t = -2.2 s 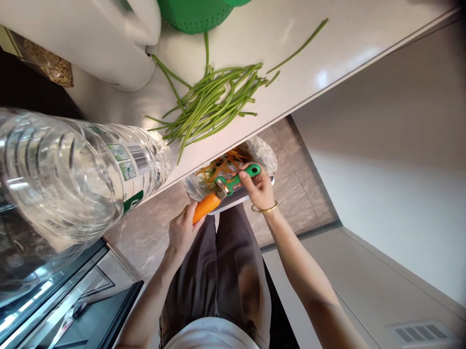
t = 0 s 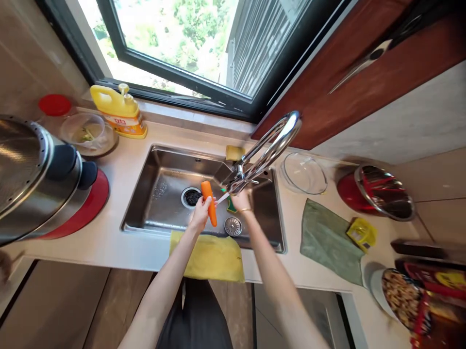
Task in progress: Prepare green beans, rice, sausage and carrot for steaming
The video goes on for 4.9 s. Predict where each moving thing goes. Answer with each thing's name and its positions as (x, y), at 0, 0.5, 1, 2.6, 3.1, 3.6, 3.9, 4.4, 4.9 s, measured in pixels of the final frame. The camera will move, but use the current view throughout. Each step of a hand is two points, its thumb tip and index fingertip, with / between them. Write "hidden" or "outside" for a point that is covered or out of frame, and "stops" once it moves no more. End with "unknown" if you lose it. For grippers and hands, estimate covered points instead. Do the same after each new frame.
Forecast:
orange carrot: (209, 203) (196, 208) (202, 206) (218, 194) (239, 201) (215, 195) (212, 200) (207, 209) (213, 221)
green vegetable peeler: hidden (218, 210) (219, 213) (213, 220) stops
chrome faucet lever: (245, 184) (250, 180) (250, 180) (250, 180) (250, 180) (250, 180) (249, 181) (247, 181) (250, 176)
left hand: (211, 195)/(210, 197) (197, 200)/(196, 203) (202, 199)/(203, 201) (217, 201)/(214, 194) (213, 188)/(221, 190) (215, 200)/(212, 190) (230, 200)/(229, 195) (215, 211)/(218, 206) (218, 222)/(218, 217)
right hand: (226, 187)/(225, 191) (227, 200)/(228, 203) (227, 200)/(229, 204) unknown

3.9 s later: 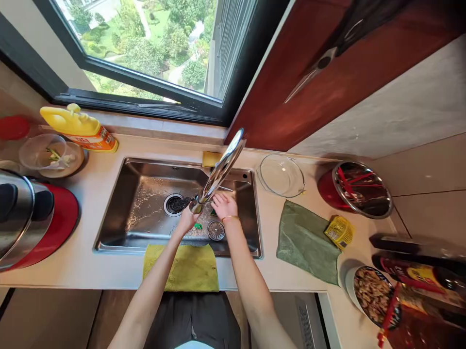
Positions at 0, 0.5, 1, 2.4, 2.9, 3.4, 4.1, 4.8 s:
orange carrot: (182, 213) (177, 223) (183, 234) outside outside outside hidden outside
left hand: (201, 212)/(201, 206) (185, 225)/(189, 219) (188, 235)/(190, 229) outside outside outside unknown
right hand: (222, 194)/(216, 192) (225, 195)/(220, 189) (224, 244)/(224, 234) unknown

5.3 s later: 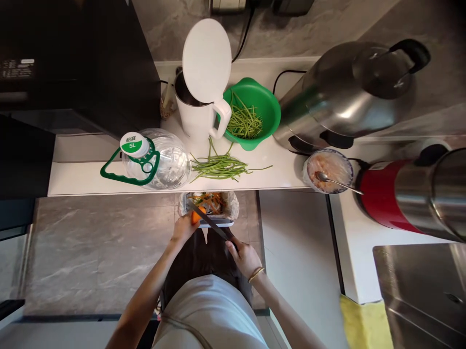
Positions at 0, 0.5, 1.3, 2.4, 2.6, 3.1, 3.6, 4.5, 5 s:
orange carrot: (195, 216) (199, 217) (200, 213) (204, 224) (197, 227) (187, 223) (191, 221) (201, 226) (188, 221)
black cleaver: (213, 225) (223, 225) (216, 211) (212, 204) (217, 214) (233, 223) (252, 226) (252, 221) (218, 222)
left hand: (197, 221)/(194, 214) (202, 222)/(198, 215) (205, 218)/(203, 215) (216, 219)/(211, 224) (209, 225)/(205, 228) (184, 224)/(184, 218) (184, 232)/(183, 224) (186, 242)/(195, 230) (196, 222)/(190, 224)
right hand: (227, 240)/(228, 248) (233, 234)/(236, 245) (228, 220)/(228, 227) (224, 216)/(226, 226) (227, 220)/(229, 231) (247, 232)/(250, 250) (260, 231)/(266, 259) (264, 233)/(266, 261) (234, 236)/(242, 245)

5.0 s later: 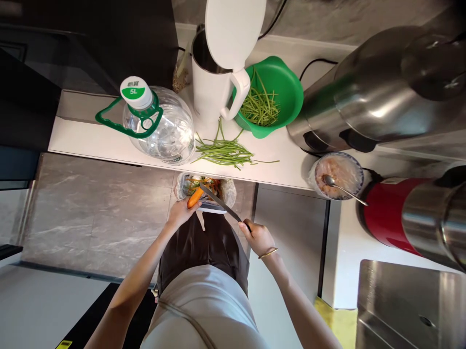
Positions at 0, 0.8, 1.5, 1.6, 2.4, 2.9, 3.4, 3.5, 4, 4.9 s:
orange carrot: (192, 200) (197, 197) (195, 196) (198, 201) (222, 202) (262, 287) outside outside outside outside
black cleaver: (224, 206) (227, 209) (222, 204) (222, 203) (273, 227) outside outside outside outside outside
left hand: (200, 203)/(193, 204) (200, 201)/(192, 200) (200, 202)/(193, 199) (206, 205)/(199, 204) (225, 203)/(225, 198) (268, 302)/(263, 285) outside outside outside outside
right hand: (238, 222)/(243, 232) (239, 221)/(242, 234) (233, 212)/(236, 224) (232, 212)/(236, 224) (283, 248)/(264, 262) outside outside outside outside outside

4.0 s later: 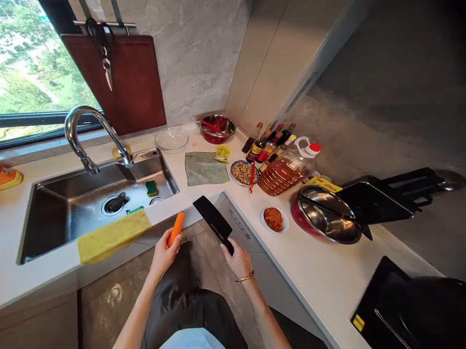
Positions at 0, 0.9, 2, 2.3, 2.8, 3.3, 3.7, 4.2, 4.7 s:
orange carrot: (175, 232) (174, 179) (225, 216) (263, 306) outside outside outside outside (156, 305)
black cleaver: (216, 224) (196, 170) (190, 173) stops
small white bowl: hidden hidden hidden hidden hidden outside outside outside (198, 284)
left hand: (181, 235)/(178, 229) (178, 179)/(174, 182) (228, 223)/(224, 216) (268, 320)/(260, 300) outside outside outside outside (162, 307)/(162, 293)
right hand: (223, 244)/(225, 239) (206, 177)/(205, 175) (266, 314)/(262, 317) outside unknown

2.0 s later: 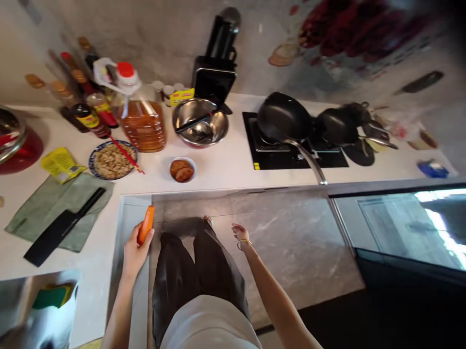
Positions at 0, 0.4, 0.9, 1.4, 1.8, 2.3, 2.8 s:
orange carrot: (146, 226) (227, 228) (272, 216) (275, 214) (267, 217) (261, 234) outside
small white bowl: hidden hidden hidden (280, 199) (270, 210) (283, 217) (182, 307)
black-fronted dish drawer: (280, 192) (280, 192) (281, 201) (282, 211) (287, 221) (287, 221) hidden
left hand: (153, 231)/(146, 224) (234, 233)/(223, 226) (278, 219)/(270, 215) (279, 217)/(273, 213) (272, 220)/(265, 216) (268, 236)/(258, 232) outside
right hand: (232, 225)/(232, 226) (286, 213)/(284, 214) unknown

